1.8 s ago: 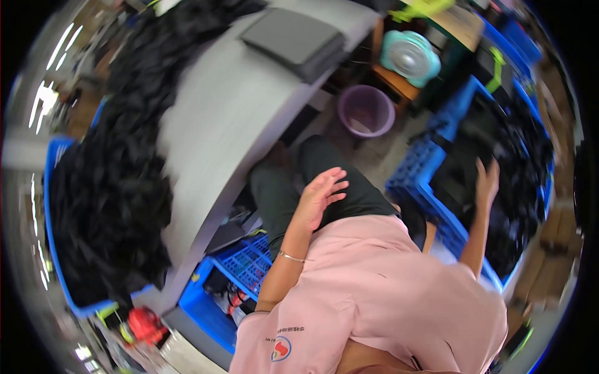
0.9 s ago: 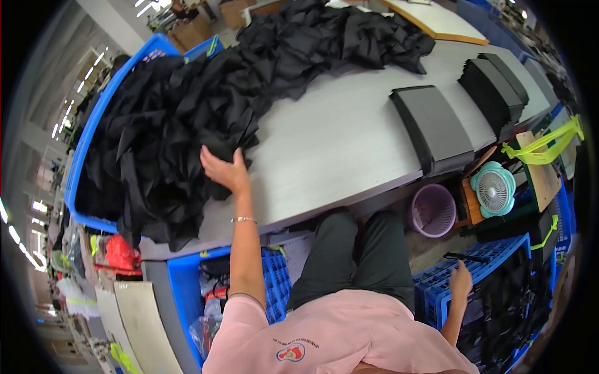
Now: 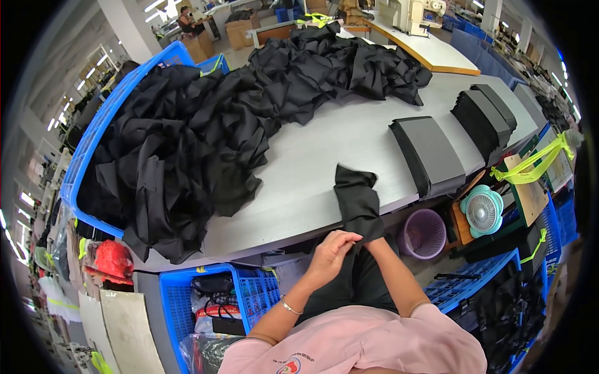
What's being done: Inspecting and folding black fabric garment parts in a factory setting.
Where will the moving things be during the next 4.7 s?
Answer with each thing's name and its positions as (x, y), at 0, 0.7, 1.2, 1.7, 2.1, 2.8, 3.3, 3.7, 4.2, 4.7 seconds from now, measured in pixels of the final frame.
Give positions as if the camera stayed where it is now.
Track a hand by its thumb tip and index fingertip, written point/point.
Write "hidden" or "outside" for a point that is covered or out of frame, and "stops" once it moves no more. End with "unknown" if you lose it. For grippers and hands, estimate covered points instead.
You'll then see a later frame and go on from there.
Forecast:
black fabric sleeve with loop: (358, 204) (378, 239) (389, 225) (381, 233) (372, 240) (372, 255) (357, 263) (355, 248) (369, 230) (312, 241)
heap of black fabric pieces: (187, 145) (187, 145) (187, 145) (180, 166) (186, 154) (181, 165) stops
left hand: (350, 242)/(357, 237) (357, 229)/(348, 204) (369, 257)/(369, 250) (229, 242)/(186, 255) (188, 200)/(154, 198) (197, 200)/(170, 182) (173, 246)/(148, 245) (318, 304)/(295, 278) (346, 255)/(353, 250) (276, 200)/(279, 197)
right hand: (343, 213)/(340, 201) (350, 213)/(349, 206) (364, 198)/(364, 195) (356, 217)/(355, 214) (351, 222)/(351, 218) (344, 233)/(343, 229) (325, 245)/(323, 242) (328, 216)/(327, 214) (356, 202)/(352, 195) (346, 288)/(338, 272)

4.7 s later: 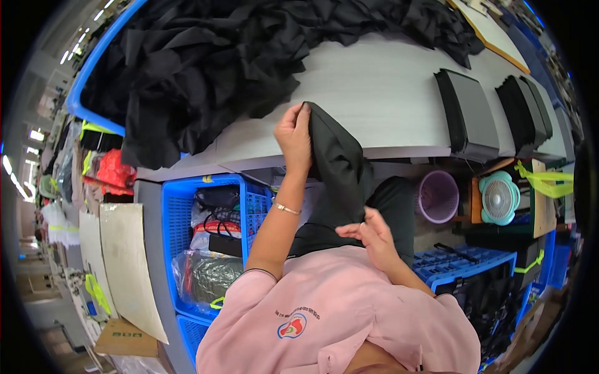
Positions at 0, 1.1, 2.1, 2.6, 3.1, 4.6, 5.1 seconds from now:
black fabric sleeve with loop: (337, 161) (372, 228) (332, 206) (348, 195) (345, 198) (376, 89) (386, 104)
left hand: (307, 108)/(310, 107) (372, 189)/(400, 191) (334, 179)/(358, 178) (340, 191)/(356, 182) (342, 195)/(352, 181) (343, 78)/(349, 82) (365, 137)/(368, 124)
right hand: (363, 221)/(357, 203) (345, 196)/(338, 197) (382, 192)/(378, 191) (416, 156)/(412, 145) (391, 181)/(392, 177) (387, 110)/(385, 106) (396, 139)/(401, 142)

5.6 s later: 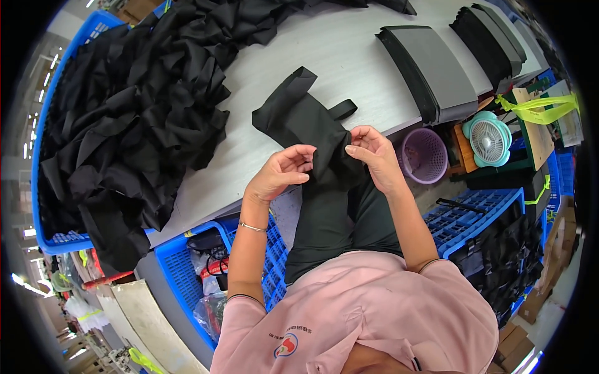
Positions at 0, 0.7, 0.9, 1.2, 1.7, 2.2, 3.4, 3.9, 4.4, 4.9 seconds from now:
black fabric sleeve with loop: (307, 126) (320, 104) (315, 103) (292, 102) (299, 111) (298, 110) (297, 102) (342, 128) (356, 129) (355, 134)
gray rectangular insert panel: (433, 67) (433, 67) (433, 67) (433, 67) (434, 60) (412, 118) (339, 165) hidden hidden hidden
left hand: (307, 177)/(315, 149) (297, 132)/(289, 119) (307, 139)/(295, 124) (260, 133)/(245, 120) (290, 147)/(257, 129) (332, 187)/(325, 168) (292, 152)/(289, 138) (336, 202)/(339, 180) (361, 191)/(348, 163) (345, 200)/(353, 174)
right hand: (349, 149)/(350, 135) (362, 136)/(368, 123) (351, 149)/(350, 125) (411, 107)/(411, 91) (430, 78)/(435, 76) (413, 162)/(411, 139) (358, 205)/(358, 177) (356, 140)/(347, 131) (379, 139)/(360, 133) (378, 145)/(359, 140)

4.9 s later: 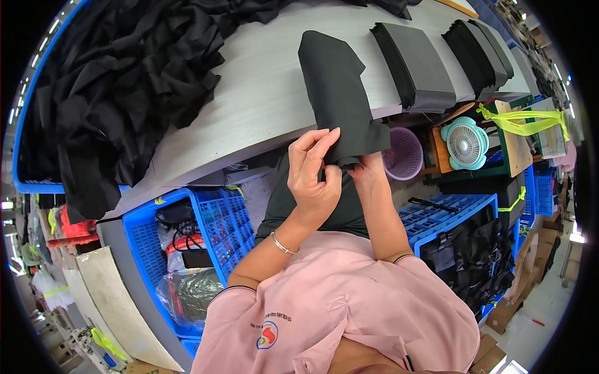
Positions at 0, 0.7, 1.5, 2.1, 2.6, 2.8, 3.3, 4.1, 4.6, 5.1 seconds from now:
black fabric sleeve with loop: (339, 101) (343, 93) (332, 98) (321, 94) (318, 121) (305, 140) (314, 170) (310, 165) (298, 152) (298, 147)
gray rectangular insert panel: hidden hidden hidden hidden hidden hidden (315, 130) (307, 118) (289, 111) (310, 176)
left hand: (323, 162)/(335, 132) (303, 162)/(300, 136) (302, 159)/(305, 151) (302, 153)/(307, 149) (308, 186)/(308, 169) (285, 168)/(288, 156) (289, 166)/(296, 163) (293, 160)/(296, 151) (281, 149)/(282, 144) (280, 154)/(280, 153)
right hand: (359, 119)/(341, 114) (337, 126)/(339, 113) (316, 146)/(316, 139) (304, 150)/(302, 139) (311, 179)/(309, 167) (302, 190)/(299, 175) (342, 158)/(338, 151) (334, 144)/(331, 138) (328, 165)/(320, 163) (345, 170)/(335, 162)

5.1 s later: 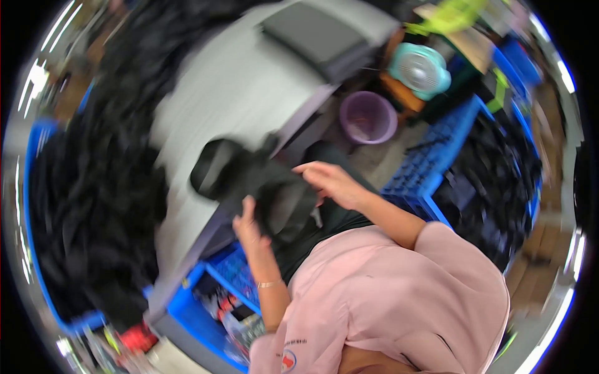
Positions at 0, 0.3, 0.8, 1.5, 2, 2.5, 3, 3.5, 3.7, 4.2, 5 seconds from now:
black fabric sleeve with loop: (255, 185) (291, 165) (507, 176) hidden hidden hidden hidden hidden hidden hidden hidden
gray rectangular insert panel: (281, 202) (309, 181) hidden hidden hidden hidden hidden hidden hidden hidden hidden
heap of black fabric pieces: (98, 206) (98, 206) (98, 206) (98, 206) (98, 206) (95, 226) (113, 191) (133, 147) (115, 162) (123, 169) (113, 192)
left hand: (248, 196)/(250, 194) (276, 181)/(283, 170) (302, 198)/(302, 188) (272, 214)/(271, 204) (167, 285)/(150, 314) (153, 239)/(123, 253) (147, 191)/(142, 192) (139, 169)/(135, 161) (137, 192)/(129, 176) (139, 249)/(141, 240) (164, 263)/(146, 280)
right hand: (307, 179)/(298, 175) (325, 192)/(320, 187) (500, 208)/(502, 205) (391, 164)/(389, 152) (199, 219)/(158, 209) (118, 210)/(91, 211) (155, 125)/(137, 126) (208, 82)/(194, 74) (203, 81)/(186, 68) outside (198, 165)/(178, 131)

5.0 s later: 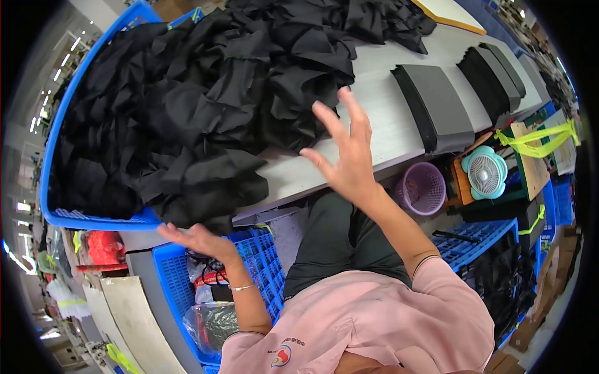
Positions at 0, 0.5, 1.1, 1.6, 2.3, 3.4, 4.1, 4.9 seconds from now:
black fabric sleeve: hidden (311, 86) (320, 81) (367, 139) (376, 152) (398, 228) (397, 204) (327, 208)
heap of black fabric pieces: (201, 122) (196, 101) (192, 111) (192, 128) stops
left hand: (197, 216)/(166, 220) (216, 140)/(179, 132) (226, 191)/(190, 192) (346, 182)/(335, 157) (387, 202)/(386, 199) (400, 275)/(402, 275) (369, 195)/(355, 179) (312, 142)/(313, 148)
right hand: (308, 155)/(318, 115) (258, 144)/(246, 111) (340, 86)/(345, 85) (388, 162)/(390, 161) (376, 197)/(377, 190) (386, 175)/(365, 175) (392, 160)/(375, 153) (344, 251)/(339, 241)

